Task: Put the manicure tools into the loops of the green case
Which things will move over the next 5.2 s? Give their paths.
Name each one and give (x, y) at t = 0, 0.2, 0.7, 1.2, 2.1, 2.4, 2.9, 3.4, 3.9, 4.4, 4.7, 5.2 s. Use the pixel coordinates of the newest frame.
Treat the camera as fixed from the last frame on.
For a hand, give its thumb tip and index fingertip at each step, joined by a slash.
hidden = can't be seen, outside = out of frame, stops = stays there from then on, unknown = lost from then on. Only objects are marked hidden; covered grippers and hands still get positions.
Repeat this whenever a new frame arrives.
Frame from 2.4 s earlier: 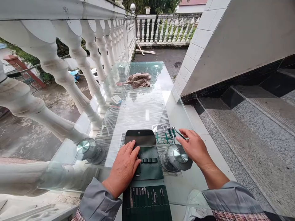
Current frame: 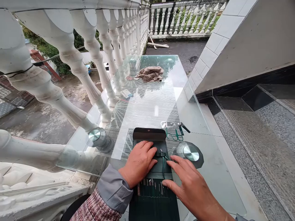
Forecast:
large green nail clipper: (185, 128) (185, 128) (185, 128) (185, 128) (184, 126) (188, 124) (179, 137) (161, 144) (158, 146) (157, 155) stops
left hand: (156, 160)/(157, 151) (155, 161)/(157, 151) (155, 161)/(157, 152) (154, 160)/(157, 150) (151, 162)/(156, 141) (151, 163)/(154, 140) (150, 160)/(154, 141) (150, 162)/(154, 143) stops
right hand: (167, 177)/(167, 164) (171, 175)/(168, 169) (176, 174)/(170, 172) (167, 172)/(160, 171) (187, 129)/(186, 123) (188, 126)/(189, 119) (180, 137)/(179, 128) (162, 142)/(163, 136) (159, 144)/(157, 140) (159, 146)/(156, 150) (167, 140)/(162, 140) (180, 131)/(175, 128)

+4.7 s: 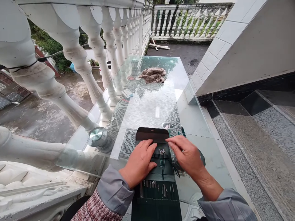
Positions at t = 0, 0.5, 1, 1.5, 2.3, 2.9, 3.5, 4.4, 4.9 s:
green-handled manicure scissors: (179, 133) (179, 133) (182, 140) (185, 146) (188, 148) (185, 146) (183, 150) (169, 175) (188, 162)
left hand: (153, 164)/(159, 146) (152, 163)/(158, 145) (153, 165)/(158, 145) (152, 165)/(157, 145) (151, 163)/(156, 145) (152, 164)/(157, 146) (152, 164)/(157, 146) (154, 161)/(155, 152) (152, 156)/(154, 156)
right hand: (172, 142)/(166, 142) (183, 133)/(178, 130) (179, 139)/(178, 138) (185, 145)/(185, 145) (186, 145)/(186, 146) (183, 145)/(183, 144) (184, 147)/(184, 151) (173, 174)/(166, 176) (188, 157)/(182, 156)

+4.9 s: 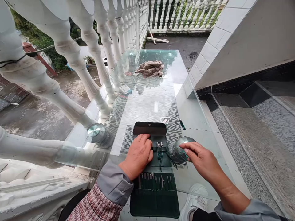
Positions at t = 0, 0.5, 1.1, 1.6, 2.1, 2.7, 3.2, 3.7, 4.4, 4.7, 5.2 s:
small green nail clipper: (182, 124) (182, 124) (182, 126) (179, 132) (156, 140) (154, 147) (155, 151) (151, 150) stops
left hand: (149, 149)/(151, 149) (150, 150)/(151, 149) (151, 152)/(153, 148) (151, 153)/(153, 147) (152, 155)/(154, 144) (152, 155)/(154, 143) (154, 161)/(155, 140) (151, 160)/(153, 142) (147, 159)/(147, 145) (147, 158)/(147, 146) (145, 152)/(147, 142)
right hand: (185, 149)/(179, 148) (183, 130)/(184, 124) (183, 130)/(181, 127) (175, 134)/(177, 126) (156, 139)/(157, 133) (156, 139)/(153, 140) (156, 147)/(152, 144) (182, 138)/(183, 139) (187, 153)/(186, 153) (191, 153)/(186, 151) (196, 156)/(188, 155)

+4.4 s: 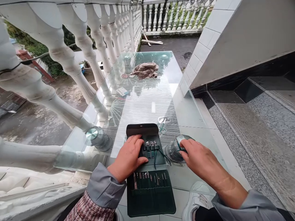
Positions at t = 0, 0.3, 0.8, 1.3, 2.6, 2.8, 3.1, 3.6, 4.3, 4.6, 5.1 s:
green-handled manicure scissors: (181, 147) (183, 151) (187, 154) (185, 175) (150, 163) (149, 163) (146, 160) (146, 158) (147, 161) (147, 160) (147, 156)
left hand: (145, 160)/(144, 145) (145, 159)/(144, 147) (142, 152)/(144, 143) (141, 153)/(143, 143) (140, 152)/(143, 149) (140, 152)/(143, 148) (141, 152)/(144, 148) (141, 152)/(144, 149) (142, 154)/(144, 149) (143, 161)/(145, 147) (145, 171)/(145, 153)
right hand: (184, 151)/(183, 151) (188, 151)/(183, 150) (192, 154)/(185, 153) (196, 188)/(186, 182) (151, 174)/(144, 169) (150, 172)/(144, 168) (141, 179)/(140, 170) (141, 174)/(138, 168) (146, 167)/(151, 157) (150, 162)/(153, 156) (152, 156)/(148, 158)

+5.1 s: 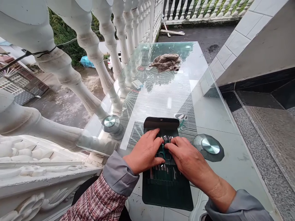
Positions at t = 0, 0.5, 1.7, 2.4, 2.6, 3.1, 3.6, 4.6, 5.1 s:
left hand: (162, 162)/(163, 144) (161, 160)/(162, 155) (168, 160)/(166, 141) (160, 155)/(165, 152) (161, 156)/(164, 152) (160, 155)/(165, 147) (160, 155)/(166, 142) (155, 154)/(162, 142) (156, 152)/(160, 147)
right hand: (171, 149)/(166, 150) (172, 148)/(169, 150) (175, 145)/(170, 144) (172, 161)/(176, 167) (169, 160)/(176, 167) (173, 161)/(174, 157) (173, 162)/(174, 164) (179, 157)/(173, 159) (170, 156)/(164, 156)

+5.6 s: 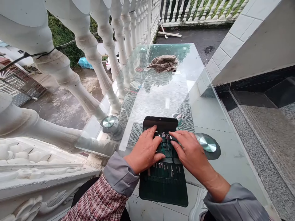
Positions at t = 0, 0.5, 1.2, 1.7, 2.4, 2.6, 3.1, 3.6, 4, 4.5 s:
left hand: (162, 157)/(161, 144) (159, 151)/(161, 141) (158, 149)/(163, 133) (168, 155)/(163, 157) (168, 154)/(162, 159) (167, 157)/(162, 159) (164, 155)/(162, 157) (163, 152)/(161, 152) (160, 152)/(164, 141) (159, 153)/(165, 134)
right hand: (174, 140)/(168, 133) (166, 137)/(161, 134) (177, 141)/(175, 142) (174, 142)/(171, 146) (171, 146)/(167, 151) (172, 145)/(166, 151) (173, 146)/(164, 143) (172, 147)/(165, 141) (167, 137)/(161, 132) (165, 132)/(161, 133)

